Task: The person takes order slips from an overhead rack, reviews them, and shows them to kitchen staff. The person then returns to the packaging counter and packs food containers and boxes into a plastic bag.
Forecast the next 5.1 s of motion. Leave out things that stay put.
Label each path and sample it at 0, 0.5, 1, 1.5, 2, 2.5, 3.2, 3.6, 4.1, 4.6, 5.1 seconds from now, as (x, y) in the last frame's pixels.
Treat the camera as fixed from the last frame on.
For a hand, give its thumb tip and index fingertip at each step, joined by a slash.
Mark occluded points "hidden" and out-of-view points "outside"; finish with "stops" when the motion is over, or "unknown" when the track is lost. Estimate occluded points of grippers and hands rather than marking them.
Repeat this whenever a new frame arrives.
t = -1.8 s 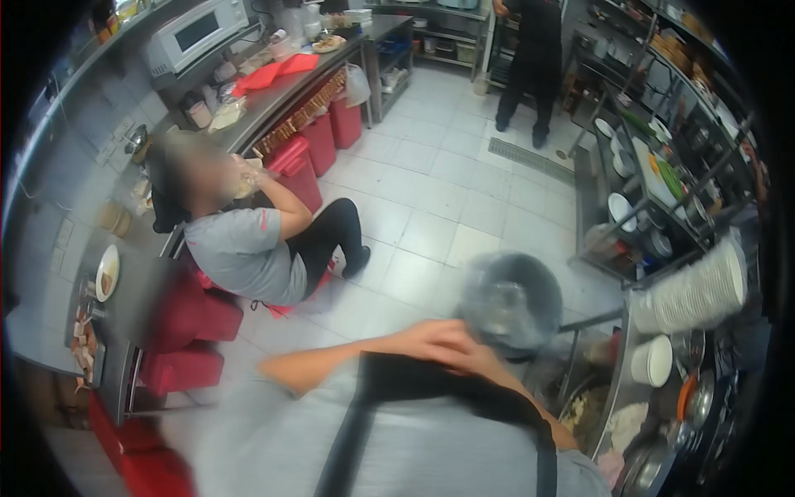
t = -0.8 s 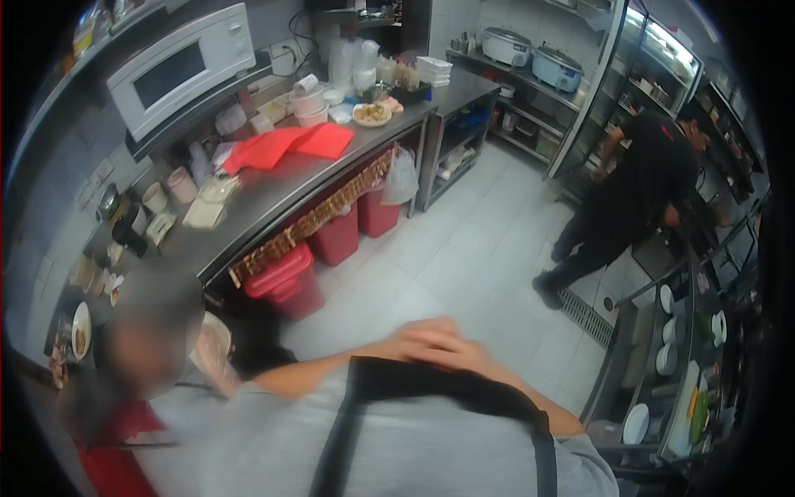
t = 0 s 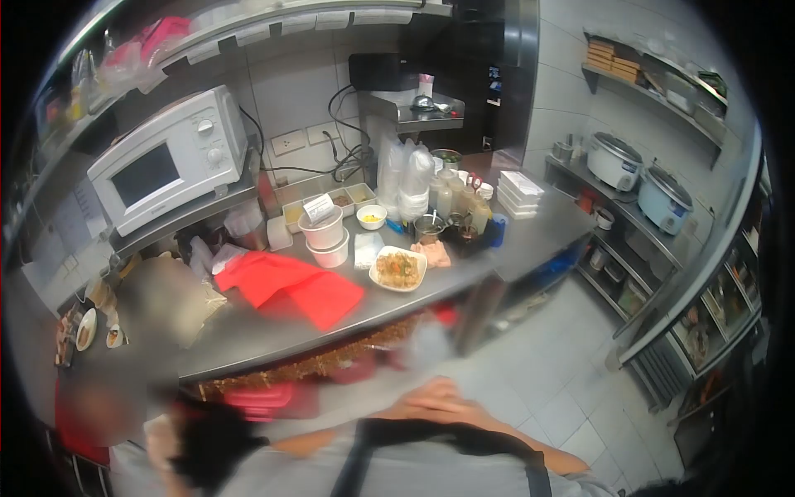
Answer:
stack of white takeout boxes: (519, 194) (519, 194) (519, 194) (518, 192) (544, 195) (541, 200) (295, 313) (217, 319) (203, 314) stops
red bag: (292, 286) (292, 286) (292, 286) (292, 286) (292, 286) (292, 286) (292, 286) (292, 286) (276, 281) (291, 300) (278, 297)
left hand: (442, 412)/(448, 408) (458, 293)/(463, 294) (520, 171)/(521, 176) (506, 186)/(502, 190) (532, 180)/(524, 188) (518, 189)/(507, 207) (268, 320)/(285, 307) (195, 323)/(212, 313) (235, 350)/(246, 350) (271, 291)/(267, 281) (240, 281)/(253, 275)
right hand: (434, 427)/(415, 417) (464, 280)/(448, 268) (556, 169)/(553, 169) (538, 185)/(524, 192) (564, 197)/(551, 202) (567, 205)/(549, 211) (315, 289)/(300, 313) (230, 292)/(222, 314) (270, 284)/(266, 278) (286, 299)/(285, 288) (251, 260)/(251, 266)

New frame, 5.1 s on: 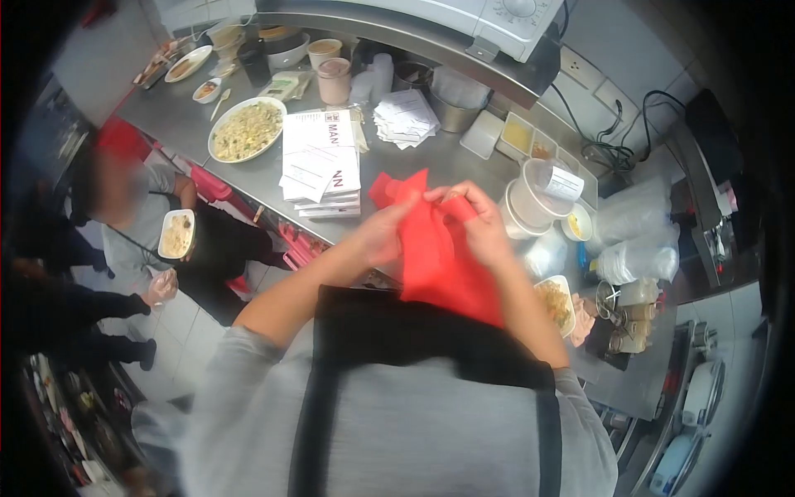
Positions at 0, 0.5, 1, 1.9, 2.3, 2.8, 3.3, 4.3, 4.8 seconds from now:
red bag: (441, 255) (457, 235) (501, 199) (411, 197) (411, 208) (427, 212) (436, 212) stops
curled white order slip: hidden hidden hidden hidden hidden hidden (671, 97) outside (554, 62)
white printed order slip: hidden hidden hidden hidden (736, 137) hidden (668, 94) (543, 145) (472, 32)
left hand: (414, 193)/(436, 196) (417, 167)/(427, 160) (468, 255)/(495, 226) (436, 198)/(440, 173) (409, 256)/(433, 216) (460, 249)/(485, 185) (662, 135)/(637, 75) (513, 202)/(552, 141) (436, 24)/(469, 25)
right hand: (457, 193)/(451, 198) (521, 281)/(519, 262) (586, 193)/(599, 173) (751, 175)/(750, 167) (745, 149)/(744, 144) unknown

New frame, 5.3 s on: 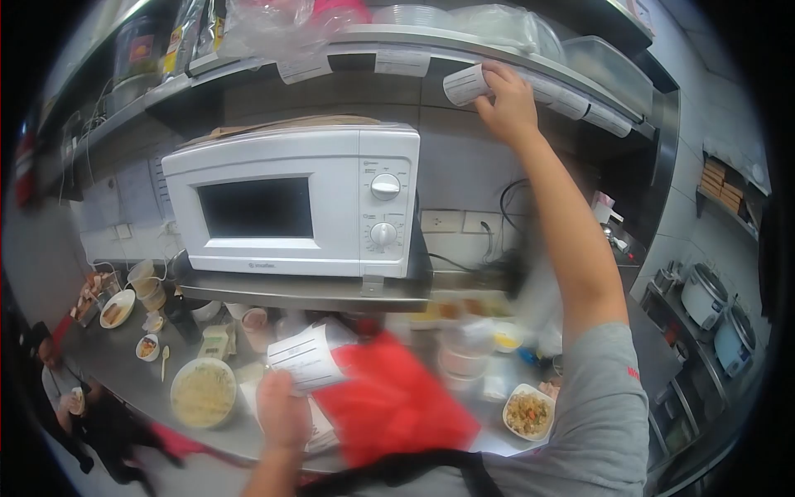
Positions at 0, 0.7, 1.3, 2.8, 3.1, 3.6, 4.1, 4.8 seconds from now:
curled white order slip: (466, 84) (395, 57) (393, 65) hidden hidden hidden hidden hidden
white printed order slip: (306, 358) (253, 400) (179, 451) outside hidden hidden hidden hidden
left hand: (287, 372)/(292, 355) (231, 415)/(237, 397) (168, 468)/(171, 444) unknown
right hand: (479, 94)/(477, 76) (414, 63)/(432, 39) (410, 60)/(411, 53) unknown

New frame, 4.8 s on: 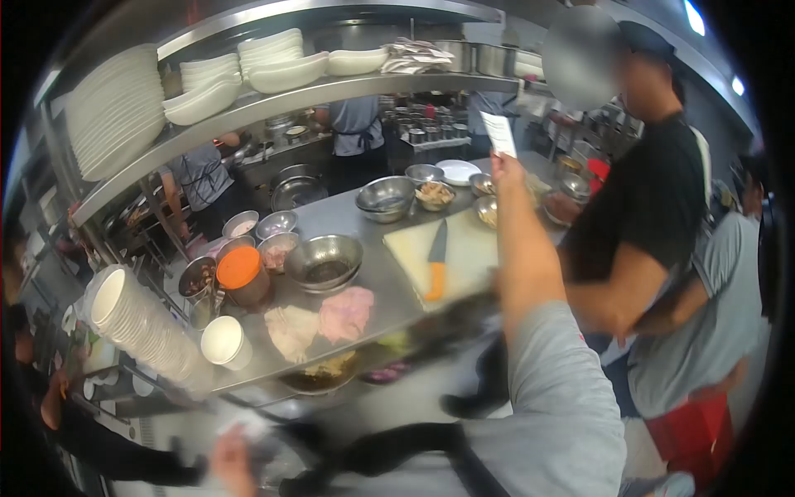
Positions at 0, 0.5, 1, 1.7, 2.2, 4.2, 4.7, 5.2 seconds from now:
white printed order slip: (248, 429) (255, 421) (261, 414) hidden hidden hidden hidden hidden
white printed order slip: (499, 134) (527, 117) hidden hidden hidden hidden hidden hidden
left hand: (243, 440)/(240, 427) (270, 406)/(265, 397) (270, 433)/(259, 419) unknown
right hand: (500, 149)/(501, 147) (517, 131)/(517, 128) (525, 126)/(516, 125) unknown

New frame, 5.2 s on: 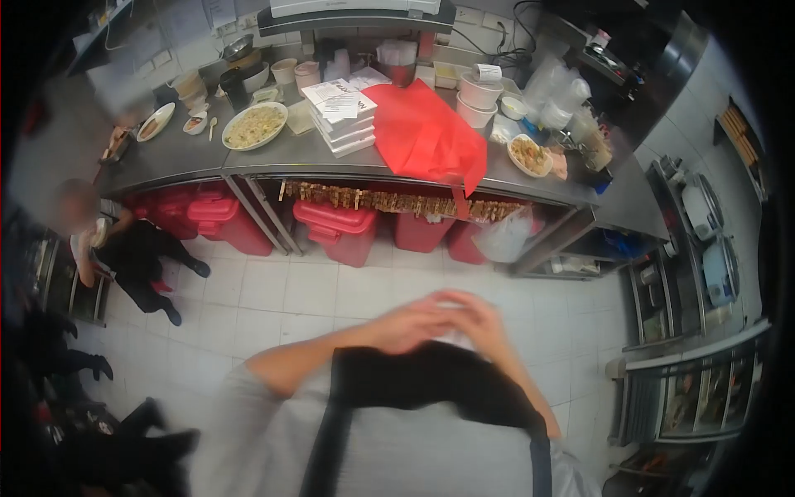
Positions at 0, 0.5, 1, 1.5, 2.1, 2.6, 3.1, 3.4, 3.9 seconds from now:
red bag: (427, 134) (419, 130) (437, 122) (462, 110) (434, 108) (451, 115) (451, 117) (458, 129) (459, 149)
left hand: (442, 312)/(456, 293) (454, 168)/(442, 140) (415, 114)/(419, 95) (403, 107)/(399, 99) (396, 103)/(391, 90) (414, 116)/(397, 97) (424, 101)/(416, 82) (448, 142)/(441, 124) (436, 142)/(420, 124)
right hand: (454, 312)/(447, 290) (449, 149)/(442, 137) (493, 109)/(491, 99) (506, 113)/(497, 95) (501, 117)/(489, 111) (491, 121)/(479, 114) (490, 115)/(473, 113) (503, 109)/(497, 101) (510, 120)/(500, 113)

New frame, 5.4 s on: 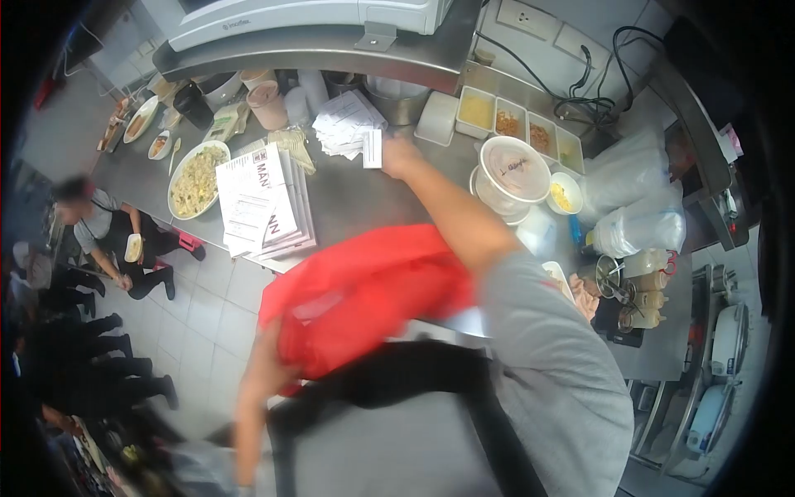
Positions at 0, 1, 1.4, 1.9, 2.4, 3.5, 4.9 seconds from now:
red bag: (363, 296) (380, 281) (344, 286) (345, 277) (354, 254) (353, 257) (378, 233)
white lidded round tub: (513, 174) (376, 295) (433, 281) (419, 237) (388, 231) hidden hidden
white lidded round tub: (498, 204) (498, 204) (498, 204) (498, 204) (498, 204) (350, 255) (420, 236)
left hand: (301, 368)/(281, 307) (356, 351)/(314, 287) (323, 333)/(275, 281) (325, 328)/(265, 283) (329, 321)/(280, 270) (315, 327)/(278, 283) (401, 256)/(435, 242)
right hand: (379, 156)/(383, 138) (412, 243)/(415, 234) (448, 239)/(453, 237) (446, 209)/(450, 214) (447, 212)/(453, 207) (362, 234)/(373, 233) (420, 287)/(415, 278)

